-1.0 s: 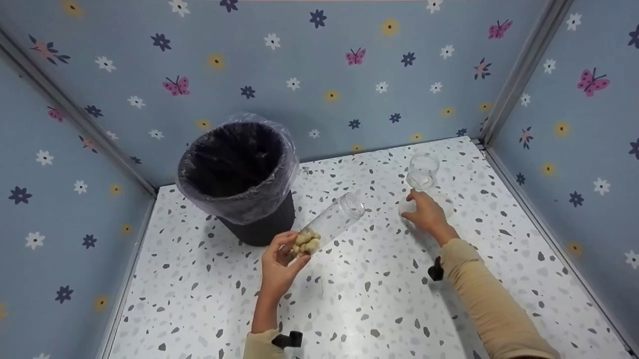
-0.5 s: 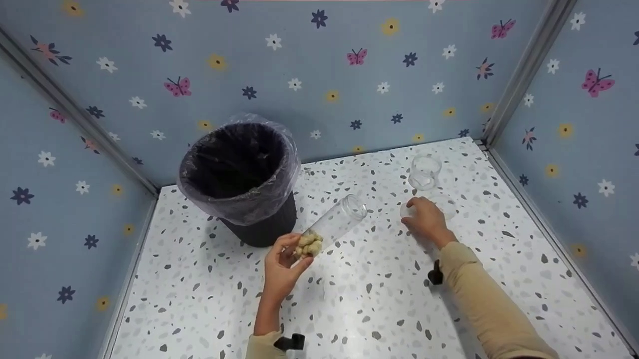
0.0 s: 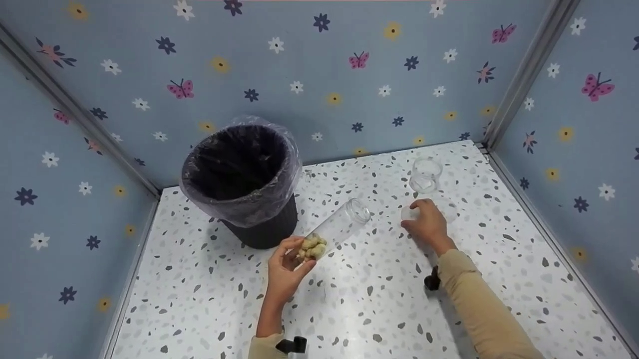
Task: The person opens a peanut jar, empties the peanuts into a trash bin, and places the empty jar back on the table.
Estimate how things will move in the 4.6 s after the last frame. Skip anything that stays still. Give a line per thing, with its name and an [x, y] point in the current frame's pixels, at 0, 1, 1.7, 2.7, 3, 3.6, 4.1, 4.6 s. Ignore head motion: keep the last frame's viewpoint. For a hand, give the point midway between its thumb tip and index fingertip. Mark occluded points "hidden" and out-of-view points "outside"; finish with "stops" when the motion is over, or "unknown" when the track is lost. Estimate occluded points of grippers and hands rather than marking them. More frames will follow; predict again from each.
tall clear plastic jar: [334, 229] [331, 241] [251, 251] [167, 213] [165, 202] [177, 162] [182, 167] [178, 164]
bunch of peanuts: [313, 247] [310, 261] [236, 275] [151, 243] [146, 230] [148, 169] [227, 173] hidden
left hand: [303, 248] [301, 259] [228, 276] [141, 247] [137, 233] [136, 168] [149, 161] [143, 158]
right hand: [400, 210] [372, 223] [355, 222] [275, 161] stops

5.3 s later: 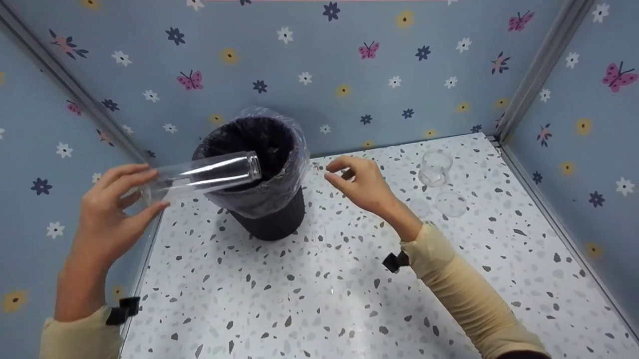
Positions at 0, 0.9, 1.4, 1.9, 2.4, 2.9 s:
tall clear plastic jar: [203, 177] [258, 233] [304, 232] [329, 238] [362, 199] [393, 162]
left hand: [156, 187] [214, 249] [264, 247] [296, 252] [284, 256] [273, 269]
right hand: [319, 169] [372, 217] [351, 229] [357, 232] [368, 185] [392, 143]

